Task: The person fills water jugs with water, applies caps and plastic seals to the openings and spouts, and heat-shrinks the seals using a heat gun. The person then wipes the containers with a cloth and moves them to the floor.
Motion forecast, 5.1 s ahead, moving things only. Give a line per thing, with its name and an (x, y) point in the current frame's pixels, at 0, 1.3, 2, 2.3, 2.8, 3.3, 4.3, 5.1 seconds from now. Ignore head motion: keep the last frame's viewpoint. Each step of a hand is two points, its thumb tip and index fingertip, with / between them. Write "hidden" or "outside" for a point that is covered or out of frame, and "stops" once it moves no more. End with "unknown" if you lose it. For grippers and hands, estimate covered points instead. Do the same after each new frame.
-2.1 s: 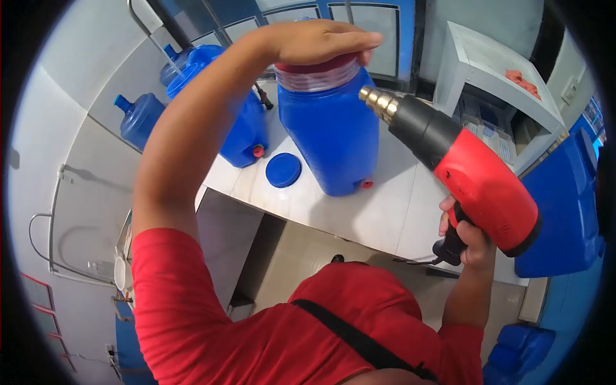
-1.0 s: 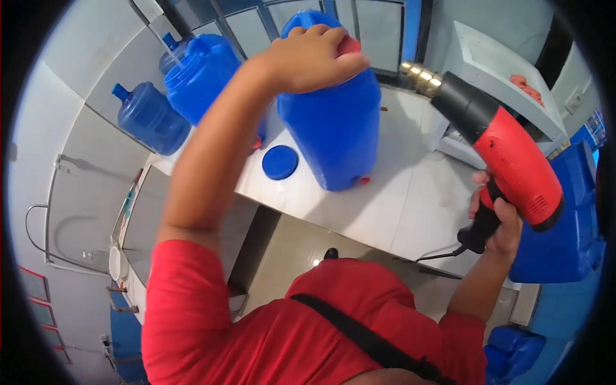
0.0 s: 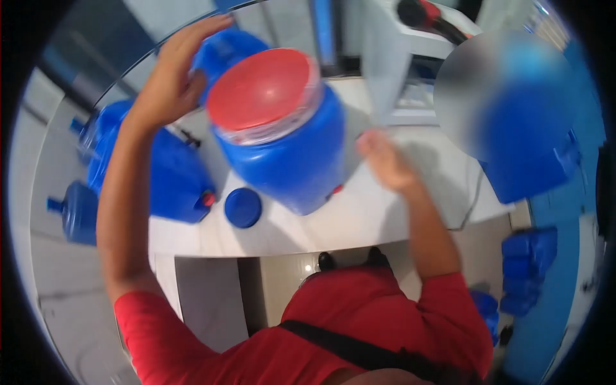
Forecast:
blue jug with red lid: (281, 135) (373, 318) (440, 263) (498, 214) stops
round blue lid: (243, 208) (243, 208) (243, 208) (243, 208) (243, 208) (244, 205) (287, 209) (287, 209)
printed plastic shrink seal: hidden hidden hidden hidden hidden hidden (418, 92) (281, 181)
left hand: (192, 69)/(231, 21) (357, 331)/(352, 321) (439, 270)/(433, 262) (483, 256)/(480, 253) (353, 251)/(344, 234) (251, 210)/(233, 206) (202, 193)/(212, 197) (276, 182)/(278, 186)
right hand: (360, 142)/(368, 140) (449, 300)/(449, 294) (473, 353)/(471, 356) (461, 346)/(461, 348) (441, 281)/(437, 273) (391, 228)/(387, 213) (418, 87)/(421, 86) (286, 178)/(290, 173)

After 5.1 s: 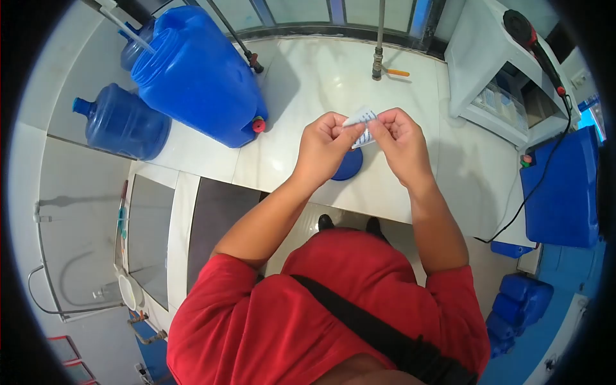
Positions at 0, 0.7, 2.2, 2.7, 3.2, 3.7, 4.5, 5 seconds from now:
red and black heat gun: (529, 40) (529, 40) (319, 123) (316, 108) (316, 114) (528, 40) (538, 51) (538, 51)
printed plastic shrink seal: (361, 127) (329, 124) (257, 128) stops
left hand: (357, 125)/(356, 131) (318, 121)/(322, 120) (267, 137)/(246, 130) (265, 138)/(252, 131) (261, 134)/(255, 133) (255, 119)/(263, 121) (223, 150)/(222, 151) (219, 158)/(197, 142)
right hand: (370, 125)/(373, 122) (413, 104)/(424, 85) (324, 151)/(328, 148) (316, 134)/(318, 134) (314, 139)/(316, 139) (538, 69)/(515, 47) outside (259, 59)/(250, 53)

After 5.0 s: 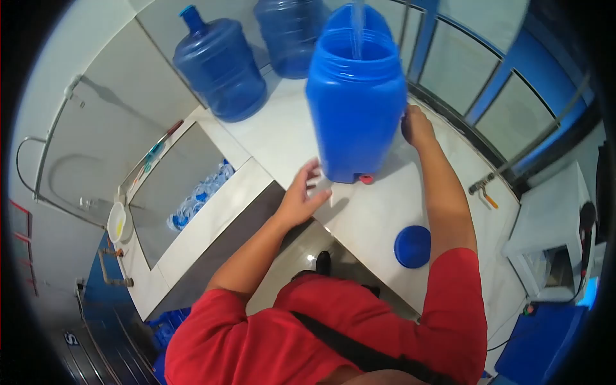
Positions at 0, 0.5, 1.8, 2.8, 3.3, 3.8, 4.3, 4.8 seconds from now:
left hand: (327, 191)/(312, 158) (262, 315)/(252, 309) outside outside outside outside outside outside
right hand: (407, 119)/(402, 106) (395, 120)/(396, 108) (248, 327)/(246, 321) (224, 339)/(225, 333) (209, 333)/(208, 330) (207, 337)/(206, 336) (202, 341)/(202, 339) (199, 354)/(199, 351)

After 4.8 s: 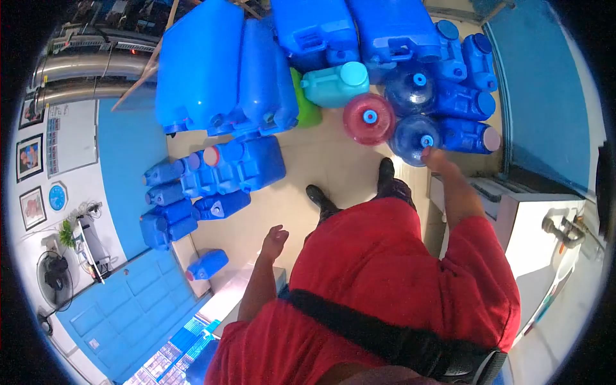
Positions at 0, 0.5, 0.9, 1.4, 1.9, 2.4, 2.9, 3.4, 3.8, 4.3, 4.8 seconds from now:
blue jug with small blue cap: (199, 67) (199, 67) (199, 67) (199, 67) (205, 68) (174, 43) (335, 341) outside outside outside outside
round blue lid: (178, 125) (178, 125) (178, 125) (178, 125) (173, 127) (142, 113) outside outside outside outside outside
left hand: (288, 233)/(281, 226) (244, 230)/(241, 225) (239, 202)/(238, 196) (247, 200)/(245, 191) (196, 134)/(191, 121) (120, 79)/(130, 79) outside outside outside outside outside
right hand: (421, 158)/(423, 159) (375, 195)/(380, 193) (357, 206)/(363, 201) (364, 218)/(370, 217) (380, 209)/(386, 205) (339, 280)/(342, 281) (331, 359)/(339, 355) outside outside outside (279, 382)/outside

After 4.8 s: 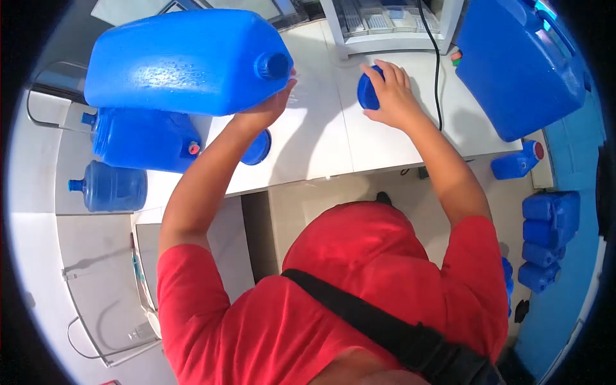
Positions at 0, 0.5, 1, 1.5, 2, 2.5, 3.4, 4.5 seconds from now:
round blue lid: (256, 147) (256, 147) (256, 147) (239, 144) (204, 159) stops
blue jug with small blue cap: (188, 63) (201, 61) (284, 86) (281, 70) (266, 69) (231, 115) (234, 62) (224, 78)
round blue lid: (371, 89) (410, 118) stops
left hand: (291, 80)/(292, 73) (201, 7)/(207, 4) (181, 4)/(203, 4) (250, 158)/(232, 146) (169, 88)/(204, 66) (227, 204)/(214, 191) (283, 104)/(212, 129) (285, 173)/(275, 153)
right hand: (370, 108)/(365, 67) (361, 114)/(361, 64) (356, 127)/(355, 67) (364, 122)/(372, 81) (357, 147)/(368, 117) (310, 66)/(310, 65) (397, 12)/(397, 7) (372, 12)/(375, 11)

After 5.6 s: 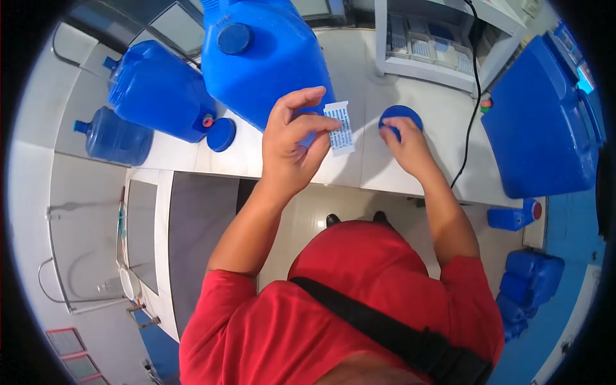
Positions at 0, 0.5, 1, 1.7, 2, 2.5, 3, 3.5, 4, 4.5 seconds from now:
red and black heat gun: outside outside outside outside outside hidden (448, 76) (431, 63) outside outside
blue jug with small blue cap: (265, 63) (265, 63) (265, 63) (265, 63) (265, 63) (265, 63) (265, 63) (265, 63) (265, 63) (269, 77)
round blue lid: (400, 123) (350, 96) stops
printed plastic shrink seal: (339, 127) (332, 125) (316, 108) (200, 51) (227, 37) (236, 38) (230, 39) (226, 38) (235, 39) (233, 42)
left hand: (323, 134)/(337, 124) (329, 132)/(313, 98) (303, 112)/(288, 108) (192, 56)/(181, 53) (229, 42)/(211, 26) (244, 54)/(223, 28) (235, 56)/outside (230, 58)/outside (243, 50)/(225, 27) (243, 0)/(228, 16)
right hand: (382, 133)/(388, 121) (336, 121)/(332, 126) (334, 106)/(336, 111) outside outside (501, 1)/outside (467, 161)/(439, 103) (446, 153)/(418, 99) outside outside

